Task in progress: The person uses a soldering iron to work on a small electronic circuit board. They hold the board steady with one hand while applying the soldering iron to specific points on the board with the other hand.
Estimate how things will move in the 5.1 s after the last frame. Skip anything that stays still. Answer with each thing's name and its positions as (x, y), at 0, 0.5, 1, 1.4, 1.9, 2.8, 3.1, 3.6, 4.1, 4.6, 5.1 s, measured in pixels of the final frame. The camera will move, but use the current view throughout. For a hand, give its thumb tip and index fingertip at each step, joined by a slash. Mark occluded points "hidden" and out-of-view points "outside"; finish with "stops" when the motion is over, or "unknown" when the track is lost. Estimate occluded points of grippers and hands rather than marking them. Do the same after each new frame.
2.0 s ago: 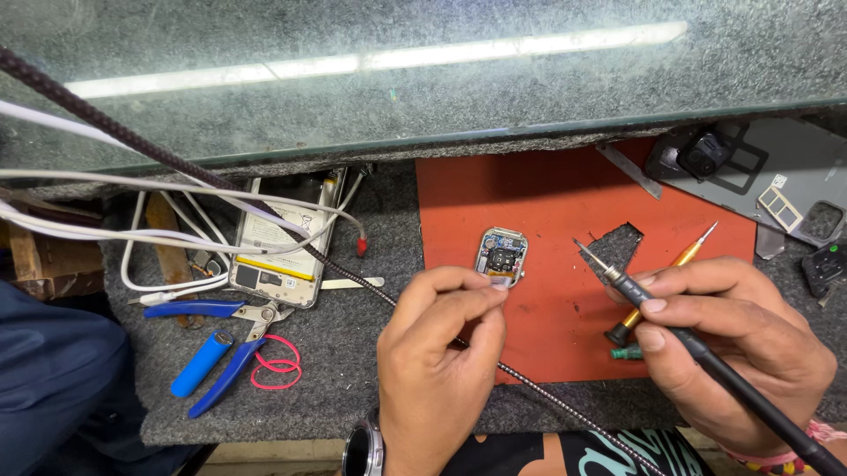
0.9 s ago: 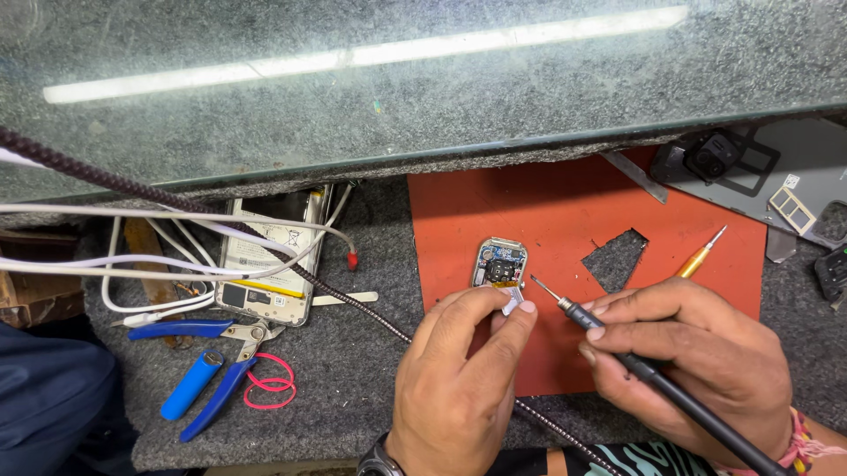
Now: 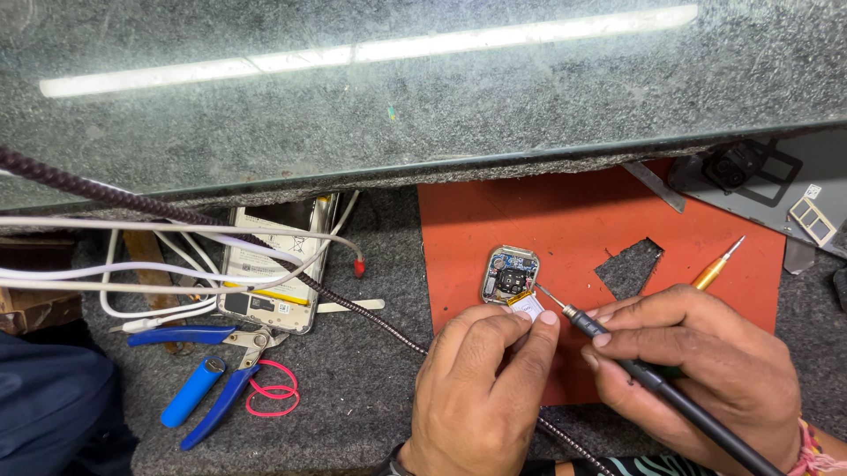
black soldering iron: (654, 382) (647, 382) (642, 382) (639, 383) (636, 383) (654, 389) (666, 385) (665, 380) (678, 379) (680, 382) (696, 382)
open smartwatch body with circuit board: (510, 276) (510, 276) (510, 277) (511, 277) (510, 277) (511, 276) (510, 275) (512, 276) (513, 277) (514, 286) (517, 296)
small silver battery with yellow tape: (527, 307) (527, 306) (527, 308) (529, 308) (528, 306) (528, 306) (528, 305) (530, 306) (533, 310) (539, 319) (559, 302)
left hand: (546, 351)/(552, 312) (547, 348)/(553, 311) (548, 348)/(553, 314) (546, 349)/(552, 316) (547, 348)/(550, 314) (544, 343)/(551, 310) (541, 339)/(550, 314) (540, 343)/(539, 301) (530, 339)/(515, 259) (544, 344)/(522, 272) (535, 341)/(510, 272)
right hand: (600, 364)/(606, 339) (602, 370)/(597, 343) (597, 372)/(589, 345) (594, 371)/(585, 344) (588, 370)/(581, 344) (599, 365)/(611, 348) (600, 357)/(631, 343) (593, 343)/(630, 337) (599, 337)/(633, 333) (606, 340)/(635, 333) (616, 341)/(642, 335)

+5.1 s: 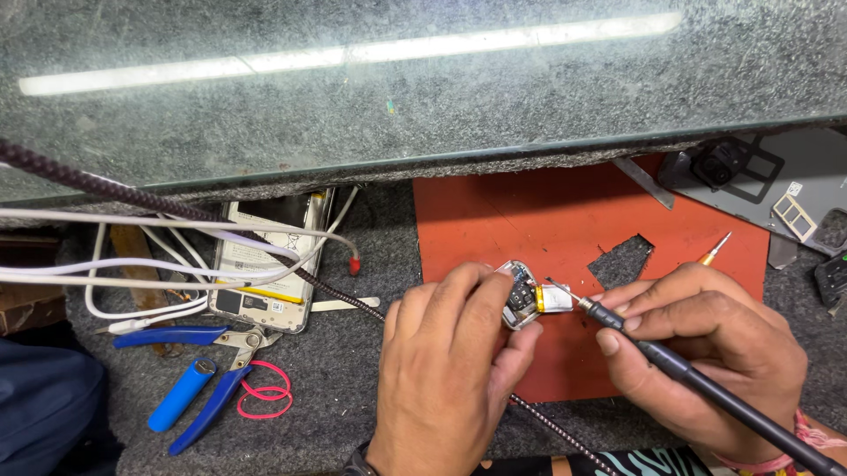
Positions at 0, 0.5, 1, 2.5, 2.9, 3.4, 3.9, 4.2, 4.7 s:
black soldering iron: (688, 376) (650, 348) (642, 359) (644, 374) (661, 345) (733, 329) (703, 307) (699, 312) (697, 317)
small silver battery with yellow tape: (555, 299) (557, 293) (558, 322) (538, 330) (515, 319) (529, 316) stops
left hand: (531, 338)/(506, 270) (543, 340)/(501, 283) (541, 341)/(509, 282) (551, 355)/(530, 303) (527, 343)/(509, 292) (537, 341)/(517, 292) (542, 341)/(517, 291) stops
right hand: (610, 337)/(636, 331) (562, 329)/(588, 292) (562, 340)/(590, 325) (566, 346)/(606, 342) (576, 329)/(619, 312) (684, 350)/(628, 296) (637, 313)/(635, 288) (631, 326)/(637, 309) (630, 333)/(622, 320)

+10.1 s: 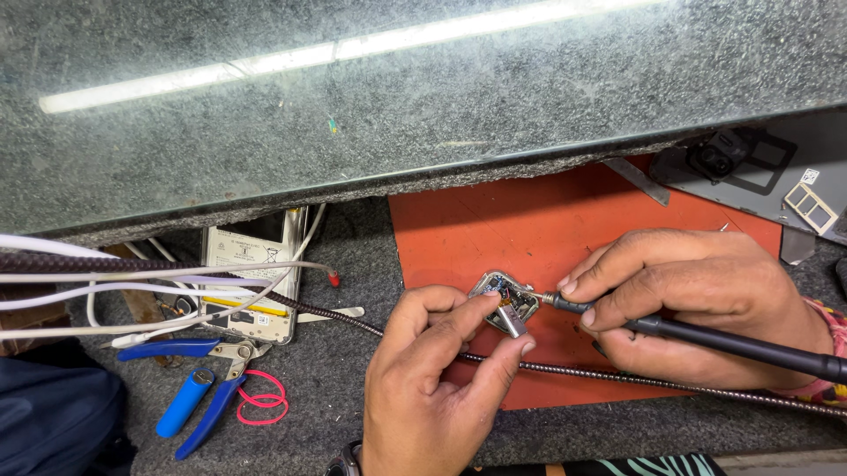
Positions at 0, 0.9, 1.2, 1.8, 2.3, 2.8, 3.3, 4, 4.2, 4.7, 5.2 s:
black soldering iron: (680, 331) (686, 321) (690, 322) (610, 347) (597, 348) (627, 344) (625, 357) (686, 289) (679, 307) (669, 331) (663, 338)
small silver battery with yellow tape: (507, 321) (511, 325) (506, 325) (497, 323) (497, 329) (496, 334) (505, 345) (497, 333) stops
left hand: (522, 347)/(496, 294) (523, 349)/(496, 299) (517, 351)/(494, 299) (506, 348)/(488, 295) (502, 354)/(485, 308) (505, 361)/(480, 312) (511, 370)/(486, 324) (506, 357)/(487, 316) stops
right hand: (603, 341)/(600, 327) (614, 334)/(614, 319) (616, 322)/(621, 302) (524, 336)/(539, 299) (517, 316)/(535, 301) (538, 314)/(553, 296) (527, 332)/(558, 318) (658, 297)/(598, 279) (605, 301)/(596, 278) (602, 336)/(613, 318) (592, 342)/(600, 329)

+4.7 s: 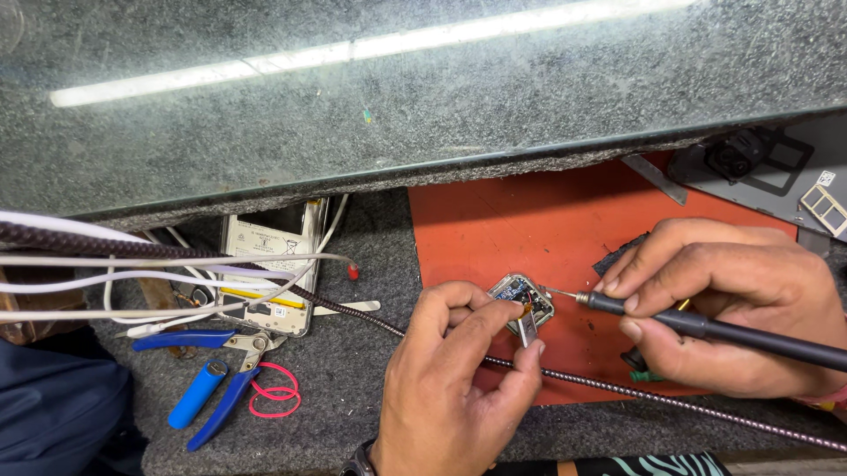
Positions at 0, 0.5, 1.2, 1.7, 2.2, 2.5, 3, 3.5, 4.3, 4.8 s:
black soldering iron: (699, 327) (691, 334) (690, 345) (689, 345) (690, 354) (689, 353) (688, 353) (691, 355) (699, 347) (681, 336)
right hand: (630, 332)/(641, 314) (618, 337)/(627, 325) (615, 344)/(621, 331) (614, 343)/(623, 329) (612, 346)/(621, 333) (614, 348)/(620, 334) (613, 350)/(622, 337) (615, 348)/(620, 335) (626, 336)/(649, 323) (602, 343)/(600, 320)

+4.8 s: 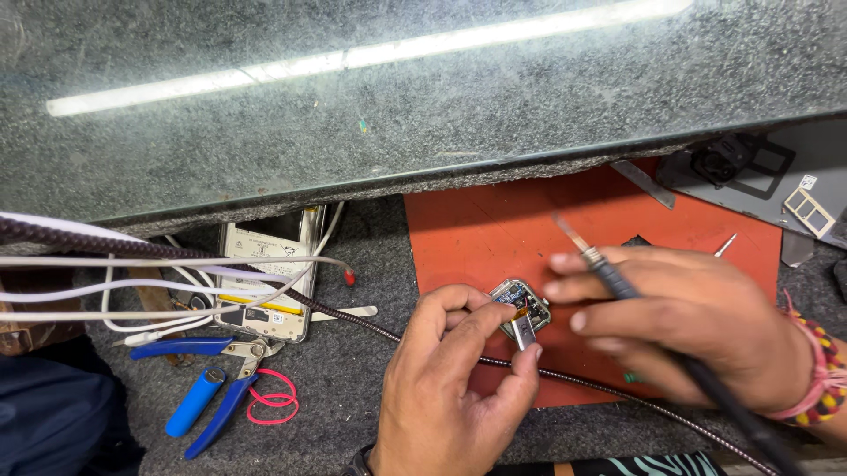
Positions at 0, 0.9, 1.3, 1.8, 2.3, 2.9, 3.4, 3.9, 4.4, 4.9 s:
black soldering iron: (668, 340) (617, 328) (637, 320) (650, 323) (644, 309) (642, 339) (650, 343) (657, 344) (648, 338) (685, 336)
open smartwatch body with circuit board: (520, 307) (529, 292) (510, 285) (522, 284) (509, 286) (542, 293) (540, 295) (546, 300) (552, 308) (556, 300)
small silver battery with yellow tape: (523, 332) (525, 326) (484, 321) (497, 320) (482, 320) (526, 313) (530, 318) (537, 318) (543, 326) (547, 326)
left hand: (531, 356)/(508, 307) (529, 353)/(511, 308) (490, 332)/(475, 300) (512, 331)/(487, 302) (463, 293)/(458, 290) (539, 345)/(522, 282) (543, 342)/(528, 291) (545, 355)/(526, 266) (550, 352)/(546, 276) (555, 345)/(556, 300)
right hand: (592, 347)/(589, 325) (567, 339)/(558, 299) (597, 320)/(590, 290) (608, 323)/(599, 294) (613, 329)/(608, 297) (571, 338)/(574, 297) (566, 337)/(578, 297) (565, 347)/(592, 301) (567, 348)/(606, 313) (585, 327)/(625, 301)

